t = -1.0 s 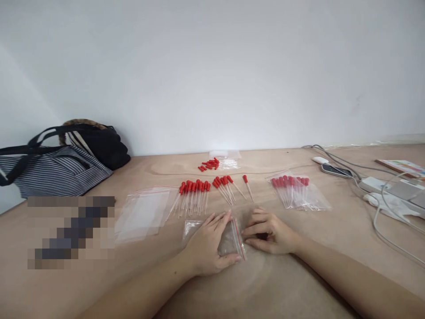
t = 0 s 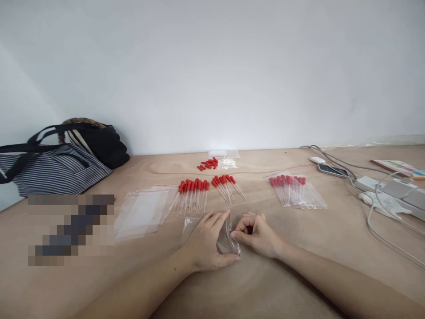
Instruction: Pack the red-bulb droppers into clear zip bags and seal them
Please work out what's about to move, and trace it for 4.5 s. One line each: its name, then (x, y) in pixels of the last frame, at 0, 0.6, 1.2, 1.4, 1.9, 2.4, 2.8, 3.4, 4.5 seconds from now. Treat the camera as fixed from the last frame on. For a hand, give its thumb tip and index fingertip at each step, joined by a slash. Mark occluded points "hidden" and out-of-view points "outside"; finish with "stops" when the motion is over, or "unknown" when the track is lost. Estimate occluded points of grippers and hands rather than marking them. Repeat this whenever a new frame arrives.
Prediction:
bunch of red-bulb droppers: (234, 187) (234, 187) (234, 187) (234, 187) (234, 187) (234, 187) (234, 187) (246, 188) (249, 204)
left hand: (237, 262)/(232, 212) (238, 262)/(233, 209) (238, 263)/(232, 210) (239, 262)/(233, 211) (236, 273)/(225, 210) (232, 257)/(227, 211) (230, 254)/(227, 212) stops
right hand: (230, 234)/(240, 240) (237, 230)/(244, 239) (235, 231)/(241, 234) (231, 241)/(231, 240) (230, 246)/(221, 238) (229, 251)/(221, 227) (240, 195)/(243, 191) (244, 193)/(247, 190) (244, 209)/(248, 206)

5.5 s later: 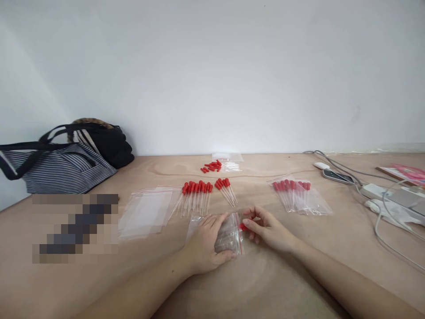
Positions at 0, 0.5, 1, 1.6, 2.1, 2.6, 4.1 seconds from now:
bunch of red-bulb droppers: (232, 231) (229, 231) (221, 234) stops
bunch of red-bulb droppers: (230, 191) (230, 191) (230, 191) (230, 191) (238, 190) hidden (263, 210)
right hand: (242, 222)/(243, 220) (246, 233)/(237, 223) (233, 232)/(228, 227) (227, 191)/(233, 187) (237, 193)/(237, 189) unknown

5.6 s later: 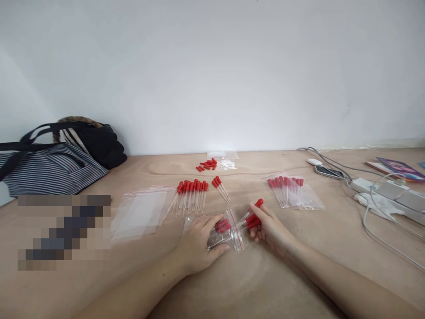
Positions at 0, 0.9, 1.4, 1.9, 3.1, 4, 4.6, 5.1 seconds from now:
clear zip bag: (215, 232) (215, 232) (215, 232) (215, 232) (222, 244) (215, 236) (213, 236) (211, 237)
bunch of red-bulb droppers: (244, 222) (234, 229) (230, 233) (222, 235) hidden hidden hidden hidden
left hand: (226, 247)/(225, 219) (227, 248)/(227, 220) (228, 247)/(226, 219) (227, 247)/(228, 220) (241, 267)/(231, 214) (224, 243)/(229, 223) (230, 253)/(224, 214) (233, 257)/(226, 213)
right hand: (248, 204)/(250, 214) (241, 214)/(242, 225) (243, 235)/(240, 226) (233, 235)/(234, 235) (231, 228)/(232, 225) (242, 244)/(236, 248) (230, 235)/(229, 235) (230, 221)/(226, 218)

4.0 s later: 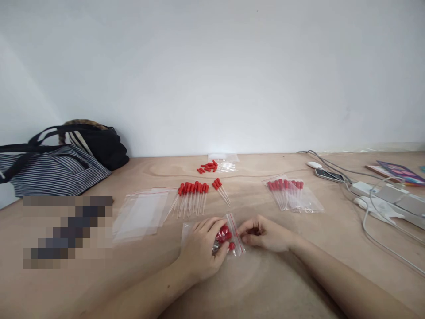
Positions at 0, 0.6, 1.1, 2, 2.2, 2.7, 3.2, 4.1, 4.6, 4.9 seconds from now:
clear zip bag: (215, 237) (213, 238) (211, 238) (262, 237) (272, 212) (247, 202) stops
left hand: (224, 244)/(230, 225) (230, 254)/(225, 216) (233, 259)/(226, 215) (240, 264)/(241, 237) (242, 257)/(245, 242) (243, 225)/(242, 215) (242, 216)/(241, 222) (242, 214)/(242, 219) stops
right hand: (242, 245)/(236, 250) (230, 236)/(230, 237) (230, 223)/(227, 220) (272, 225)/(274, 225) (281, 204)/(284, 205) (259, 210)/(261, 205) (256, 212)/(249, 209) (257, 208)/(253, 207) (259, 208)/(253, 206) (259, 220)/(253, 209)

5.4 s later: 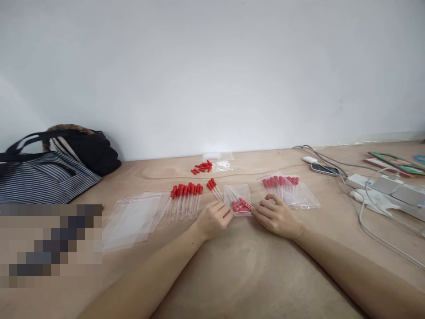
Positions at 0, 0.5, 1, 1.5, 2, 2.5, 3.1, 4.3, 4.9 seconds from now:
clear zip bag: (238, 200) (239, 200) (240, 199) (239, 199) (239, 200) (241, 199) (246, 200) (263, 184) (273, 191)
left hand: (233, 212)/(232, 215) (233, 212)/(229, 218) (238, 213)/(240, 214) (240, 213)/(241, 213) (240, 212)/(242, 212) (238, 209)/(240, 209) (239, 212)/(241, 212) (229, 198)/(229, 189) (173, 207)/(172, 205)
right hand: (256, 212)/(253, 214) (258, 213)/(255, 214) (253, 212)/(249, 214) (249, 213)/(244, 213) (250, 212)/(246, 212) (250, 210)/(246, 211) (249, 211)/(246, 212) (266, 188)/(263, 191) (279, 184)/(283, 182)

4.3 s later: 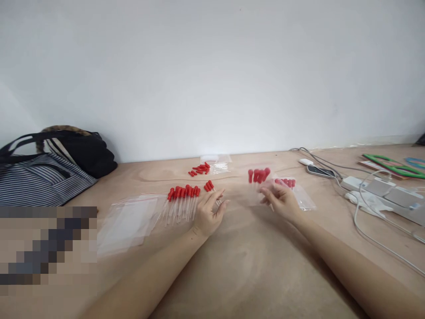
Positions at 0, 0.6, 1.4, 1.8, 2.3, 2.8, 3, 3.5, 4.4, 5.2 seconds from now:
clear zip bag: (260, 187) (270, 194) stops
clear zip bag: hidden (124, 226) (128, 223) (117, 231) (194, 255) (195, 253) (196, 253) (196, 253) (198, 252) (196, 248)
left hand: (226, 201)/(226, 192) (169, 210)/(169, 208) (131, 214)/(127, 215) (133, 210)/(130, 213) (219, 270)/(216, 230) (227, 282)/(217, 221) (227, 280)/(216, 220) (227, 278)/(216, 220) (228, 276)/(216, 214) (223, 269)/(213, 216)
right hand: (263, 191)/(260, 193) (276, 187)/(280, 185) (231, 213)/(231, 216) (230, 214)/(230, 217) (225, 241)/(227, 239) (226, 245)/(227, 246) (225, 248)/(227, 248) (228, 246)/(226, 248) (229, 243)/(225, 244) (224, 257)/(204, 246)

